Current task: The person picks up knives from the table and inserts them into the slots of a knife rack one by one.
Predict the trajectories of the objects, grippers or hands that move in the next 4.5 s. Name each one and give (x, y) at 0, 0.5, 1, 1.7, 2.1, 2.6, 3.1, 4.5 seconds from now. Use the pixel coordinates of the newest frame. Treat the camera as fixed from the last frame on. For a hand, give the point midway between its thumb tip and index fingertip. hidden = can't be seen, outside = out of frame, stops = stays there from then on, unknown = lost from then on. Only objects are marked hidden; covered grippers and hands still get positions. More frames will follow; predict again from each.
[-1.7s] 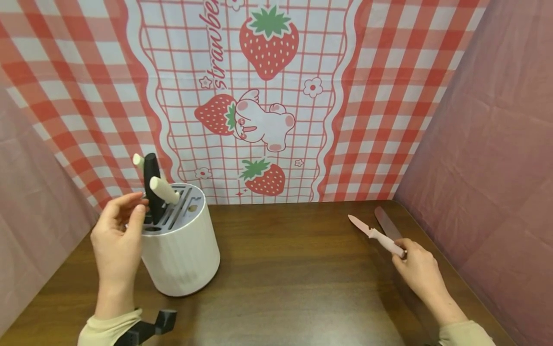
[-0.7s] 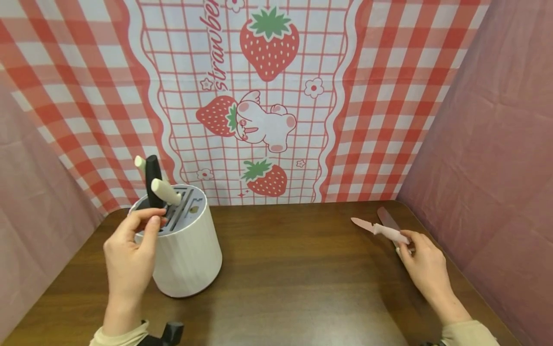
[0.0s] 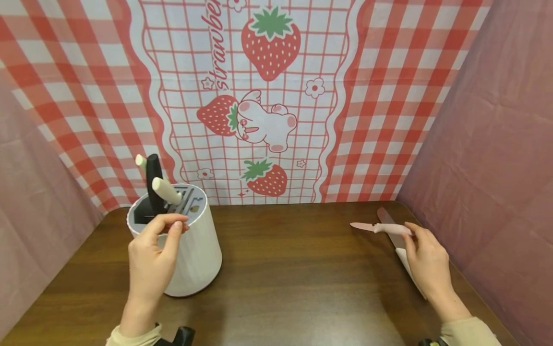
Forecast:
small pink paring knife: (380, 228) (380, 225) (379, 223) (381, 227) (376, 231) (370, 237) (362, 242) (326, 251)
left hand: (189, 218) (199, 221) (215, 226) (229, 230) (234, 231) (238, 232) (243, 234) (277, 239)
right hand: (409, 229) (407, 219) (403, 211) (400, 204) (397, 202) (391, 202) (382, 203) (341, 208)

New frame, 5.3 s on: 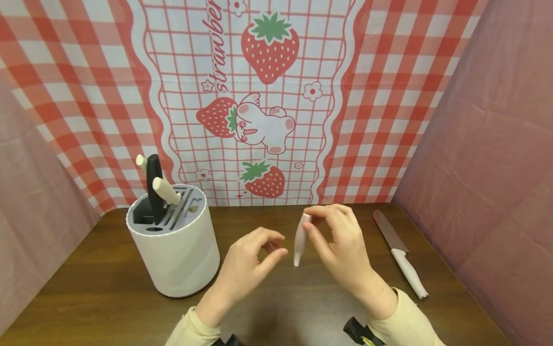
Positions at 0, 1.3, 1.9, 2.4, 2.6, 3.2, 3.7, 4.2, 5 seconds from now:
small pink paring knife: (297, 258) (285, 252) (283, 253) (283, 253) (281, 253) (275, 249) (260, 241) (229, 232) (196, 224)
left hand: (290, 245) (293, 253) (291, 253) (291, 254) (289, 254) (283, 250) (268, 242) (239, 232) (208, 225)
right hand: (309, 217) (297, 223) (299, 225) (302, 226) (303, 227) (315, 228) (330, 231) (343, 240) (365, 252)

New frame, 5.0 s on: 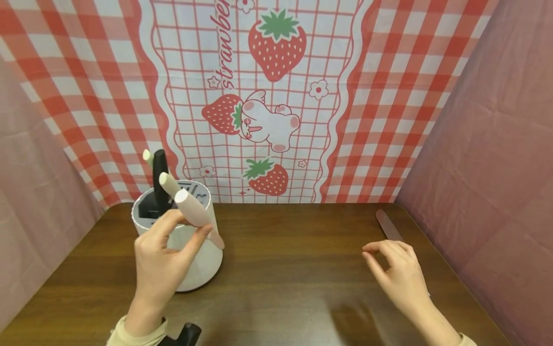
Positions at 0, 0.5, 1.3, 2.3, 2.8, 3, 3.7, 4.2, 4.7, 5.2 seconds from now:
small pink paring knife: (201, 219) (182, 215) (141, 210) (144, 208) (149, 208) (152, 207) (159, 207) (160, 210) stops
large white-handled knife: (392, 232) (392, 232) (392, 232) (392, 232) (392, 232) (392, 232) (397, 247) stops
left hand: (213, 220) (195, 216) (157, 203) (156, 201) (160, 204) (162, 203) (169, 204) stops
right hand: (368, 252) (377, 258) (389, 266) (406, 272) (410, 275) (412, 275) (415, 278) stops

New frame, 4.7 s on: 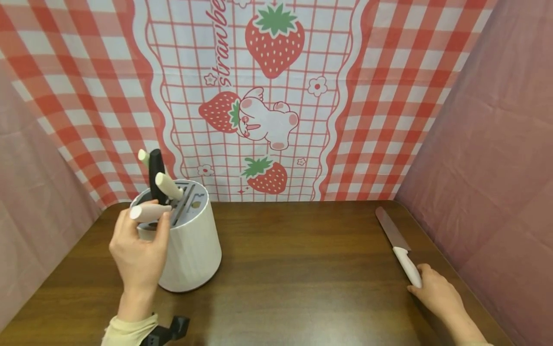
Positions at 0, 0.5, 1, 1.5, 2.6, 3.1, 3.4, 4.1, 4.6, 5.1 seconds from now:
small pink paring knife: (157, 211) (158, 213) (158, 212) (158, 211) (157, 206) (166, 203) stops
large white-handled knife: (399, 247) (399, 247) (399, 247) (399, 246) (404, 236) (405, 234) (407, 232) (405, 224) (402, 219) (401, 217)
left hand: (168, 205) (168, 206) (166, 204) (162, 204) (148, 205) (153, 206) (154, 206) (157, 206) stops
right hand: (417, 277) (416, 277) (416, 278) (417, 275) (428, 260) (429, 253) (432, 249) (430, 236) (425, 228) (422, 221)

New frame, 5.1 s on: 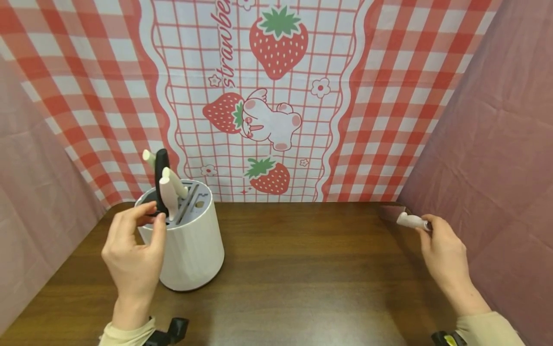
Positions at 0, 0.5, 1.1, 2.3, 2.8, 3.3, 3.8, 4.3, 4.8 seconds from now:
large white-handled knife: (404, 218) (403, 216) (404, 218) (400, 226) (390, 230) (379, 228) (361, 230) (352, 236) (337, 245)
left hand: (163, 206) (168, 208) (171, 209) (210, 209) (223, 212) (238, 218) (259, 226) (278, 232) (291, 238)
right hand: (425, 222) (424, 214) (427, 204) (425, 190) (420, 186) (406, 177) (386, 178) (373, 185) (356, 190)

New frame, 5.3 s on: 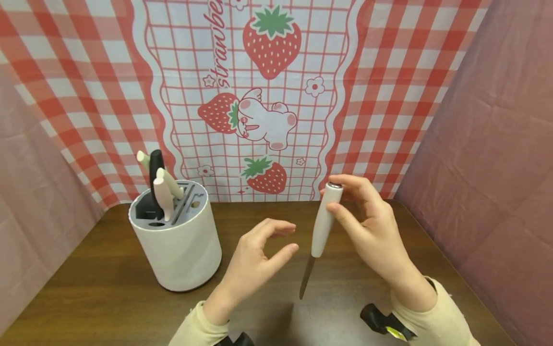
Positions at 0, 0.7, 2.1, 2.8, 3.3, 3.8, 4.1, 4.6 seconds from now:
large white-handled knife: (317, 250) (308, 254) (295, 255) (290, 253) (279, 249) (263, 240) (248, 231) (230, 221)
left hand: (302, 237) (314, 243) (306, 245) (299, 244) (288, 238) (271, 227) (252, 221) (233, 214)
right hand: (334, 193) (319, 200) (307, 208) (317, 211) (327, 219) (331, 226) (332, 228) (334, 237)

